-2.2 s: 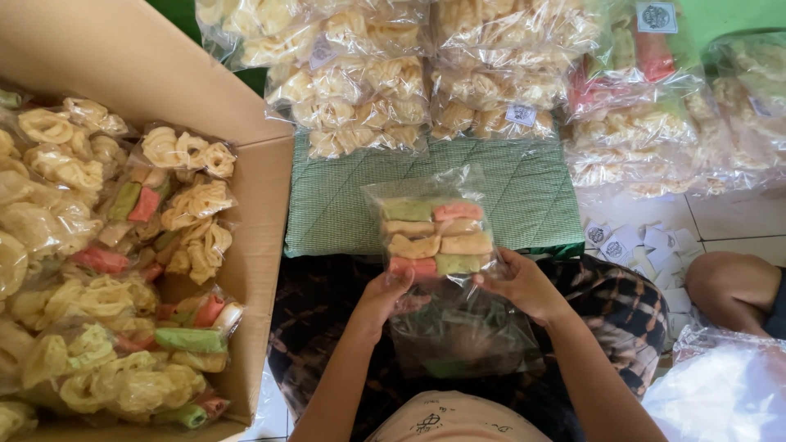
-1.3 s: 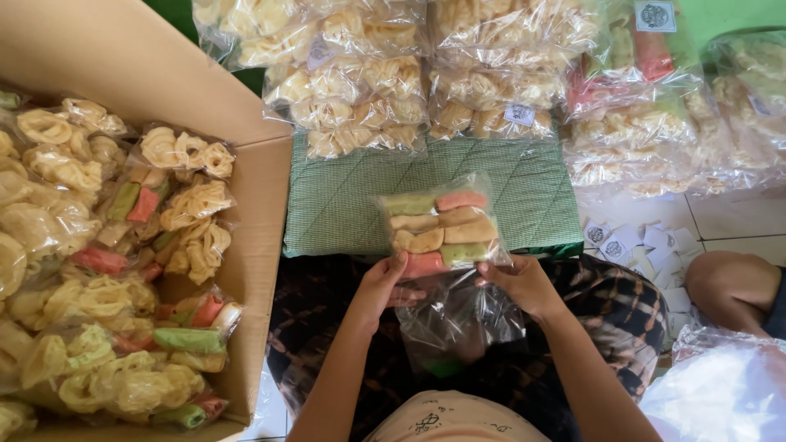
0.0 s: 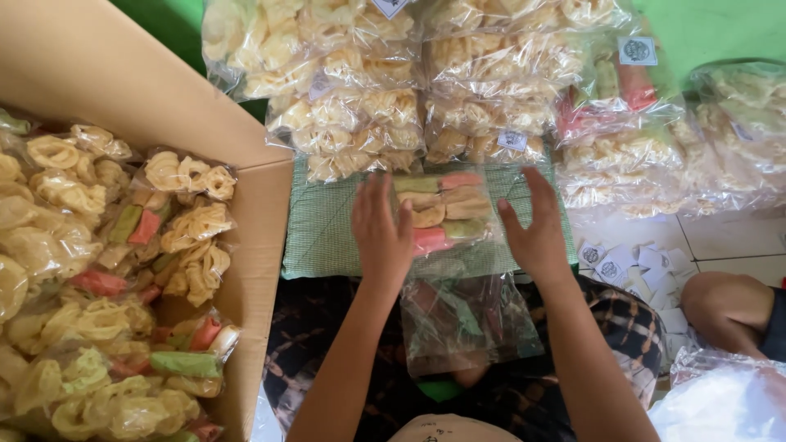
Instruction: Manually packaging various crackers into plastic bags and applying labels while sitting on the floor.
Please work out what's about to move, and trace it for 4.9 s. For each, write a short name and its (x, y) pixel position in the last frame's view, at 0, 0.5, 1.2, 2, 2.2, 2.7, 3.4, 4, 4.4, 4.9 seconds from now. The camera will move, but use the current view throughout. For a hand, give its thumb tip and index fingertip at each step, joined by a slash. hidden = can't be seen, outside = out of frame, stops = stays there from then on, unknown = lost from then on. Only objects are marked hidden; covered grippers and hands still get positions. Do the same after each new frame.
clear bag of colorful rolled crackers: (442, 216) (445, 215) (444, 218) (444, 219) (445, 218) (445, 219) (445, 220) (443, 221) (444, 221) (422, 234)
left hand: (411, 204)/(390, 177) (437, 199)/(429, 171) (437, 202)/(426, 175) (435, 203)/(425, 176) (434, 204)/(426, 176) (436, 205)/(427, 179) (436, 206)/(427, 180) (435, 206)/(425, 181) (433, 206)/(423, 181) (363, 247)/(370, 201)
right hand: (494, 205)/(518, 171) (441, 196)/(445, 168) (446, 198)/(450, 168) (438, 203)/(452, 164) (439, 204)/(449, 173) (442, 202)/(448, 174) (442, 202)/(449, 175) (441, 203)/(448, 176) (451, 197)/(453, 165) (657, 270)/(659, 264)

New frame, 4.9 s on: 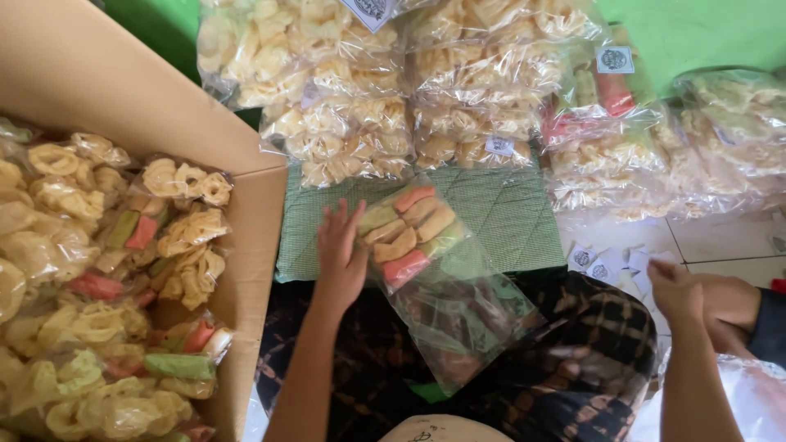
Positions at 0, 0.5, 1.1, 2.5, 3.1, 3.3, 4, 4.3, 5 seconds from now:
clear bag of colorful rolled crackers: (411, 236) (405, 231) (378, 242) (416, 307) (408, 297) (407, 296) (410, 298) (411, 298) (421, 298)
white paper logo label: hidden hidden hidden (480, 291) (457, 265) (452, 295) (436, 310) (422, 314) (406, 295)
left hand: (353, 249)/(360, 203) (394, 270)/(388, 241) (333, 246)/(326, 236) (392, 315)/(383, 278) (393, 308)/(377, 264) (396, 310)/(376, 267) (406, 307)/(391, 270) (405, 304)/(392, 269) (361, 272)/(372, 256)
right hand: (647, 272)/(649, 266) (638, 322)/(640, 312) (650, 320)/(651, 319) (524, 273)/(500, 270) (494, 272)/(480, 261) (490, 290)/(474, 282) (467, 298)/(458, 306) (499, 301)/(481, 301) (519, 270)/(502, 175)

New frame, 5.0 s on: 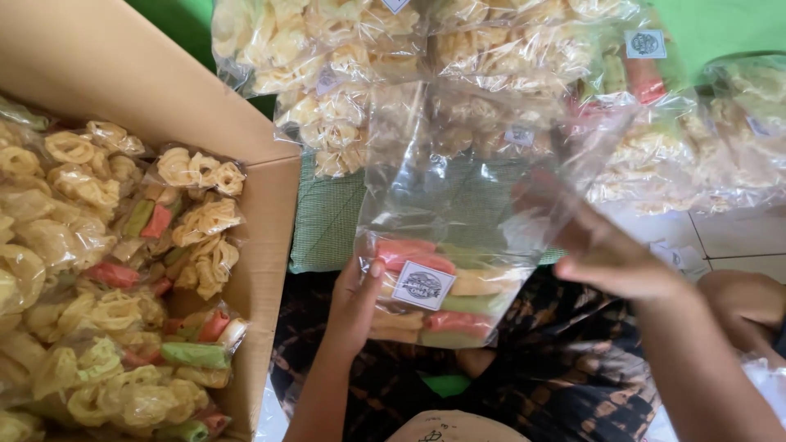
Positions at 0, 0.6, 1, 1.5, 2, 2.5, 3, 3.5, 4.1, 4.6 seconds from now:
clear bag of colorful rolled crackers: (440, 290) (449, 285) (439, 285) (429, 291) (428, 330) (437, 307) (455, 217) (448, 245) stops
white paper logo label: (422, 286) (435, 299) (417, 301) (409, 316) (414, 321) (420, 325) hidden hidden hidden hidden
left hand: (377, 263)/(387, 246) (382, 267)/(374, 232) (350, 248)/(370, 252) (351, 262)/(368, 272) (437, 301)/(434, 309) (362, 257)/(384, 275) (382, 224)/(390, 219) (384, 280)/(382, 268) (396, 234)/(381, 228) (404, 236)/(392, 226)
right hand: (550, 262)/(526, 162) (533, 235)/(521, 229) (531, 237)/(522, 227) (580, 214)/(566, 198) (536, 273)/(541, 267) (538, 262)/(528, 222) (543, 261)/(531, 233) (512, 247)/(503, 258) (509, 245)/(506, 260) (506, 242)/(511, 215)

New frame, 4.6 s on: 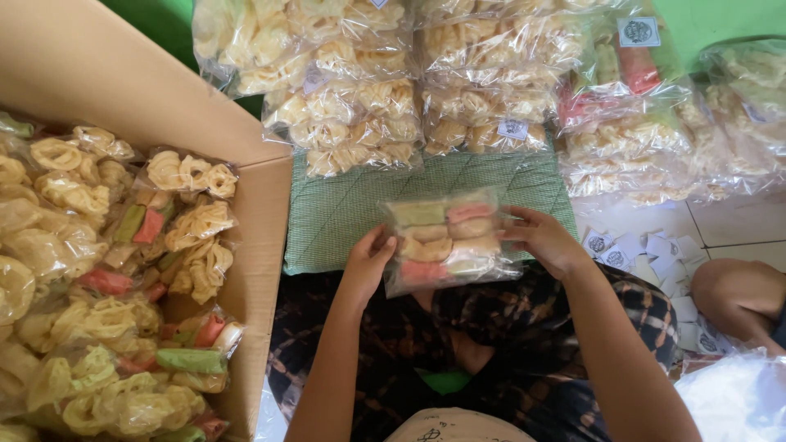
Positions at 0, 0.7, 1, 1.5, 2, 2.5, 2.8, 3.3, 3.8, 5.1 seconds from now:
clear bag of colorful rolled crackers: (446, 241) (446, 211) (446, 209) (440, 209) (471, 220) (753, 91) (657, 37) (642, 34) (636, 33) (636, 33)
white paper logo label: hidden (430, 187) (428, 186) (430, 191) (453, 201) (583, 84) outside outside outside outside
small pack of red, green and beige rolled crackers: (198, 351) (198, 351) (198, 351) (198, 351) (198, 351) (198, 351) (198, 351) (198, 351) (184, 358) (203, 341)
left hand: (398, 234)/(386, 224) (383, 229)/(403, 228) (414, 210)/(412, 182) (441, 214)/(415, 180) (429, 219)/(387, 181) (328, 259)/(290, 231) (328, 269)/(298, 237) (316, 267)/(285, 237) (218, 265)/(157, 266) (280, 260)/(270, 242)
right hand: (501, 237)/(506, 210) (507, 220)/(489, 214) (497, 205)/(482, 185) (472, 194)/(485, 173) (504, 220)/(518, 205) (776, 107)/(770, 58) (693, 47)/(676, 62) (642, 42)/(625, 91) (620, 176)/(616, 212) (560, 265)/(578, 270)

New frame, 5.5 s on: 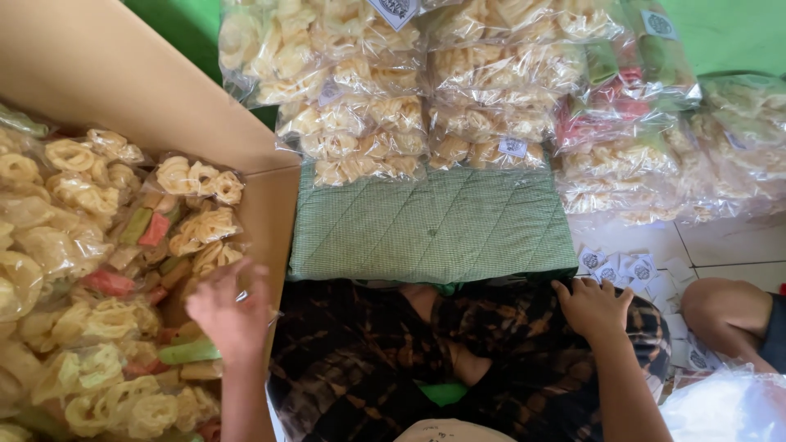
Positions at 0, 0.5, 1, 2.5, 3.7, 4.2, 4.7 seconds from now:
small pack of red, green and beige rolled crackers: (196, 344) (200, 336) (202, 329) (199, 327) (204, 329) stops
left hand: (257, 272)/(246, 260) (287, 281)/(241, 251) (281, 293)/(252, 276) (272, 288)/(262, 255) (286, 264)/(267, 266) (381, 231)/(372, 215) (394, 196)/(381, 182)
right hand: (556, 278)/(574, 282) (540, 278)/(566, 278) (538, 280)/(563, 279) (540, 279)/(560, 282) (434, 304)/(458, 304) (426, 328)/(454, 309) (424, 325)/(456, 312)

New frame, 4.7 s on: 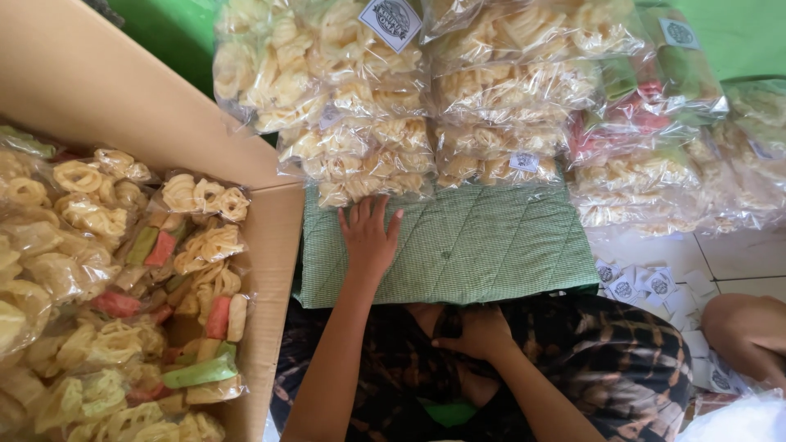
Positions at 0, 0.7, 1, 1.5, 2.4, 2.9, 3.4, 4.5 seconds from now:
large labeled bag of pale curly crackers: (322, 60) (322, 60) (322, 60) (322, 60) (316, 50) (355, 43) (341, 51) (341, 51)
left hand: (399, 213)/(386, 198) (396, 207)/(381, 193) (423, 209)/(411, 204) (488, 209)/(476, 184) (178, 84)/(224, 97) (248, 66)/(253, 57) (215, 80)/(241, 79) (378, 267)/(371, 251)
right hand: (432, 344)/(465, 329) (434, 347)/(465, 323) (434, 347)/(464, 323) (435, 347)/(467, 325) (433, 347)/(467, 328) (433, 348)/(463, 328) (434, 347)/(462, 328) (454, 353)/(460, 323)

